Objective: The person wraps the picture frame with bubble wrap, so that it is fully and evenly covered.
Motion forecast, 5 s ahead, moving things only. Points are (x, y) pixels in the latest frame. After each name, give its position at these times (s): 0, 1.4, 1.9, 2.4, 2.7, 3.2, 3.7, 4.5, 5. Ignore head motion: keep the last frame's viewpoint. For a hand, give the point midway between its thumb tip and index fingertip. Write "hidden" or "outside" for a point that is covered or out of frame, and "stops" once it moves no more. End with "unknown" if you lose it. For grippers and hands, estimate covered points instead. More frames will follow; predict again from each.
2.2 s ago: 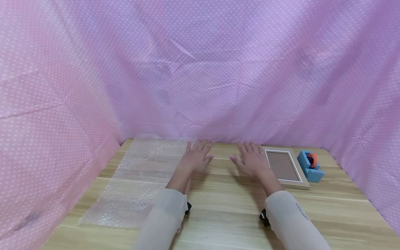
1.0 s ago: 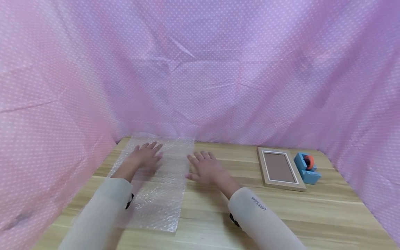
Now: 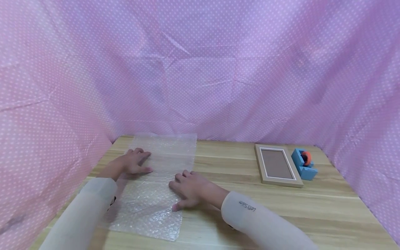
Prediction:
clear bubble wrap sheet: (150, 179) (193, 184) (204, 185) (203, 184) (205, 184) (209, 185) (212, 185) (215, 185) (215, 186)
right hand: (168, 200) (209, 208) (221, 207) (224, 201) (227, 199) (231, 195) (231, 193) (233, 188) (234, 187)

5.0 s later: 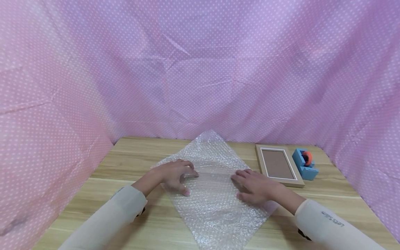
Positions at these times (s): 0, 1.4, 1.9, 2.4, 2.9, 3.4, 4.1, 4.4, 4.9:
right hand: (234, 187) (267, 144) (264, 149) (265, 150) (265, 150) (266, 150) (266, 140) (268, 136) (272, 133)

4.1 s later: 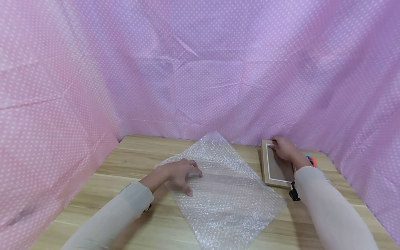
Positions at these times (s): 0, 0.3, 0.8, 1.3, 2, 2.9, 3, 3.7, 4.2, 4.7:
wooden picture frame: (281, 165) (282, 162) (285, 161) (288, 162) (277, 159) (238, 178) (234, 181) (225, 187) stops
right hand: (271, 144) (272, 140) (277, 137) (286, 135) (274, 129) (231, 151) (228, 153) (219, 163) (219, 168) (245, 166)

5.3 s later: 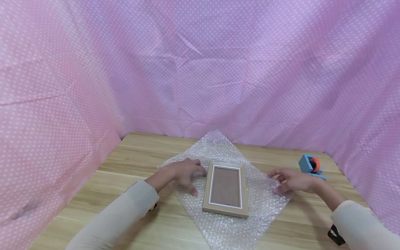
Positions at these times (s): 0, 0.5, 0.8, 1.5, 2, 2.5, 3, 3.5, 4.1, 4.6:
left hand: (200, 188) (201, 188) (200, 188) (201, 188) (205, 185) (209, 184) (209, 185) (209, 185) (208, 184) (202, 175)
right hand: (271, 184) (260, 173) (246, 171) (221, 183) (220, 185) (222, 186) (241, 179) stops

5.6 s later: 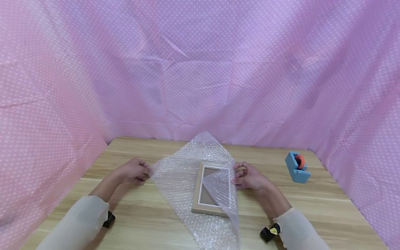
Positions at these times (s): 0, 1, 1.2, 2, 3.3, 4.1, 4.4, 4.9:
clear bubble wrap sheet: (211, 189) (216, 191) (216, 191) (215, 192) (215, 192) (219, 192) (223, 192) (229, 191)
wooden picture frame: (214, 187) (214, 187) (214, 187) (214, 187) (215, 189) (219, 188) (223, 188) (229, 188)
left hand: (148, 174) (198, 153) (211, 159) (229, 182) (213, 197) (217, 197) (222, 196) (224, 188)
right hand: (232, 177) (233, 177) (232, 177) (234, 177) (236, 175) (232, 178) (235, 180) (241, 179)

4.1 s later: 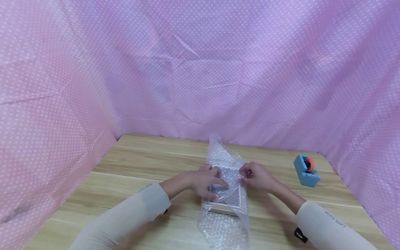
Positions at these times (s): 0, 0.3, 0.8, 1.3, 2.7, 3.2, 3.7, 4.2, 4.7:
clear bubble wrap sheet: (225, 192) (230, 192) (236, 192) (235, 191) (235, 191) (236, 190) (236, 191) stops
wooden picture frame: (225, 188) (230, 188) (236, 188) stops
left hand: (223, 196) (228, 195) (231, 188) (215, 160) (221, 164) (221, 164) (221, 164) (222, 162) (222, 172)
right hand: (239, 179) (242, 180) (248, 180) (248, 180) (249, 177) (254, 167) (248, 167) stops

